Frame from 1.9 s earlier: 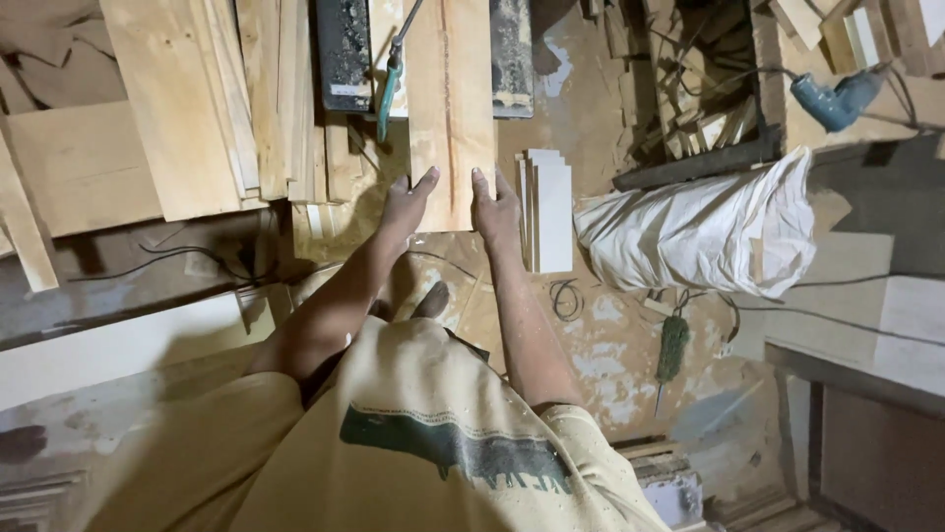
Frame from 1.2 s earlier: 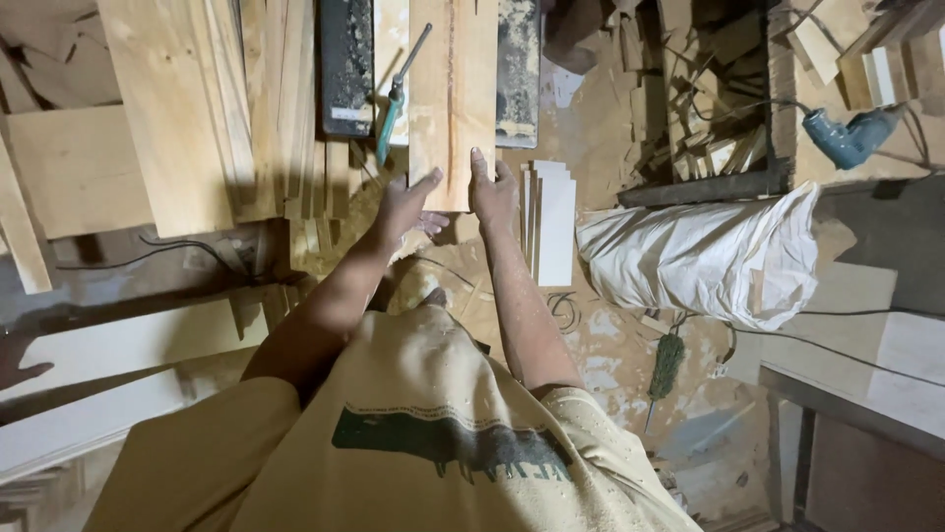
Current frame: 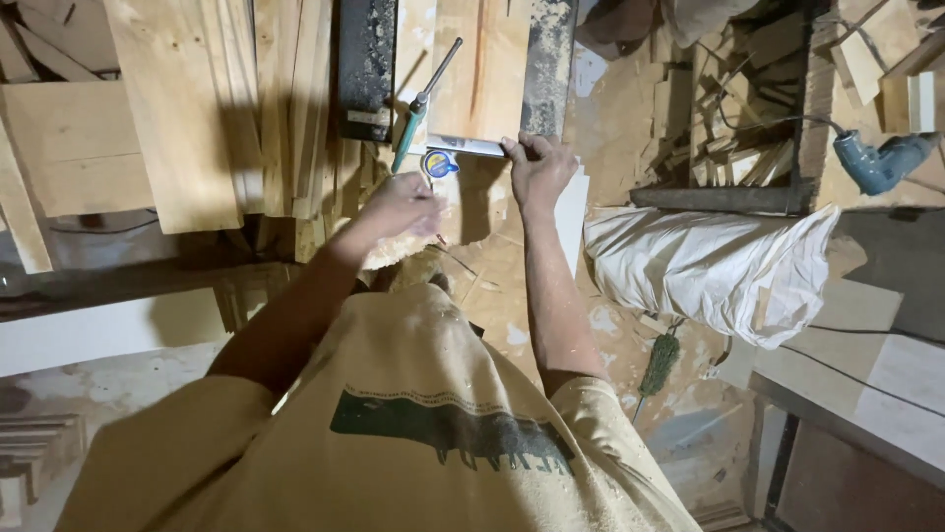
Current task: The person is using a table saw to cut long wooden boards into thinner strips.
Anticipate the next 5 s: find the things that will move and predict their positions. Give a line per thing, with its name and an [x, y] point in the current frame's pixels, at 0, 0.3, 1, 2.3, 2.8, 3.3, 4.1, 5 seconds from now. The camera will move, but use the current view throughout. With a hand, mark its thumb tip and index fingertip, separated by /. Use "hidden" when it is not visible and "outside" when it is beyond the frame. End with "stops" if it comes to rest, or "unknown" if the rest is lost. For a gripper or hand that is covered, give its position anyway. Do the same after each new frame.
wide wooden board with a reddish streak: [480, 68] [482, 58] [490, 25] outside outside outside [161, 80] [118, 65]
long thin wooden strip: hidden hidden hidden outside outside [607, 59] [571, 174] [247, 77]
left hand: [442, 201]/[431, 200] [372, 132]/[370, 139] [464, 73]/[461, 27] outside outside outside [176, 107]/[127, 82] [307, 268]/[298, 268]
right hand: [500, 142]/[520, 139] [505, 116]/[524, 113] [526, 73]/[533, 73] [568, 28]/outside [565, 23]/[576, 21] [615, 245]/[613, 251] [577, 362]/[561, 320] [276, 220]/[310, 197]

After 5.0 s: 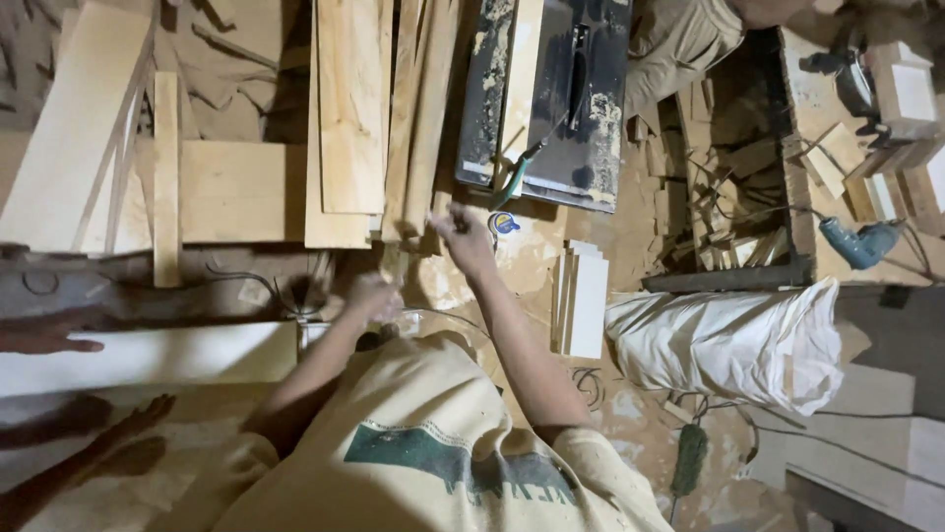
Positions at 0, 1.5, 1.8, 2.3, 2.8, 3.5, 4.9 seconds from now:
wide pale wooden board with knots: hidden outside outside outside outside outside [562, 449]
left hand: [407, 287]/[395, 291] [529, 508]/[523, 495] [501, 529]/[493, 493] [491, 474]/[488, 450] [507, 496]/[495, 479] [661, 465]/[653, 408] [555, 423]/[540, 371]
right hand: [426, 220]/[444, 212] outside outside outside outside outside outside

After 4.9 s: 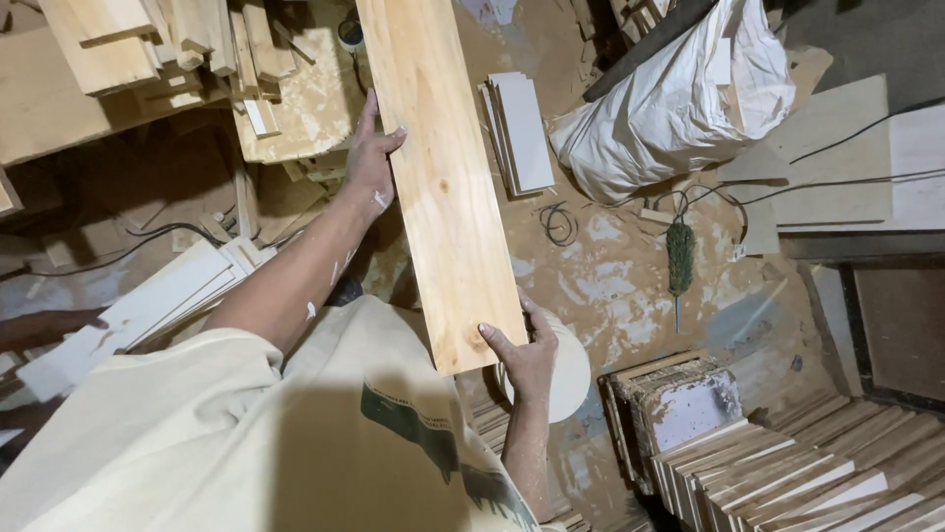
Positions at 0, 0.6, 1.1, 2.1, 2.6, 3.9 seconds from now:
wide pale wooden board with knots: [440, 180] [404, 157] [401, 134] [384, 85] [381, 59] [366, 2]
left hand: [402, 137]/[371, 91] [365, 110]/[341, 86] [356, 86]/[335, 64] [335, 22]/[314, 2] outside [353, 28]/[344, 57]
right hand: [482, 326]/[512, 294] [460, 272]/[469, 256] [450, 240]/[455, 226] [422, 174]/[431, 163] [412, 137]/[424, 136] [388, 40]/[402, 36]

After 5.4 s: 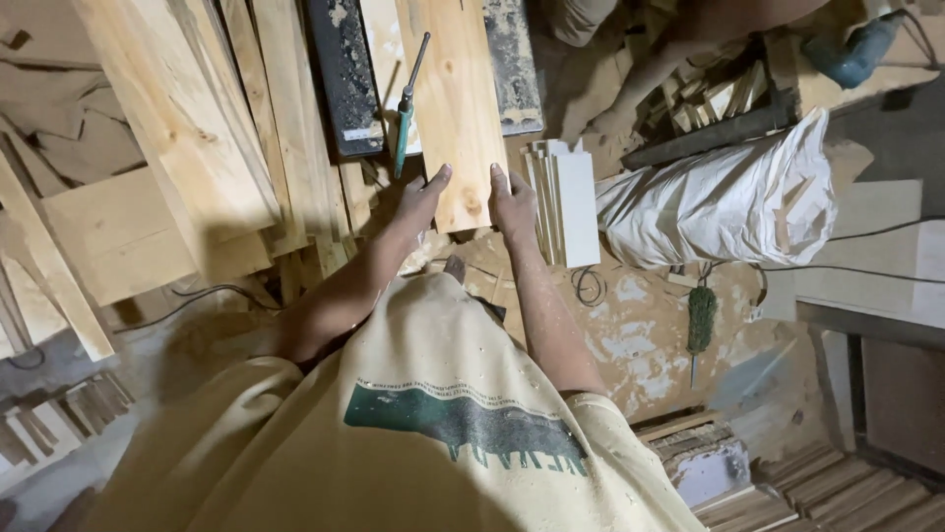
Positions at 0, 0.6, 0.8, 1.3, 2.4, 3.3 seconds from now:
wide pale wooden board with knots: [453, 112] [454, 98] [454, 92] [453, 78] [449, 50] [446, 30]
left hand: [445, 171]/[424, 182] [452, 170]/[442, 177] [448, 160]/[437, 168] [445, 135]/[435, 150] [392, 175]/[394, 177] [430, 82]/[414, 40]
right hand: [498, 162]/[494, 183] [494, 134]/[496, 154] [490, 125]/[494, 152] [491, 142]/[505, 144] [481, 100]/[497, 91] [489, 74]/[493, 65]

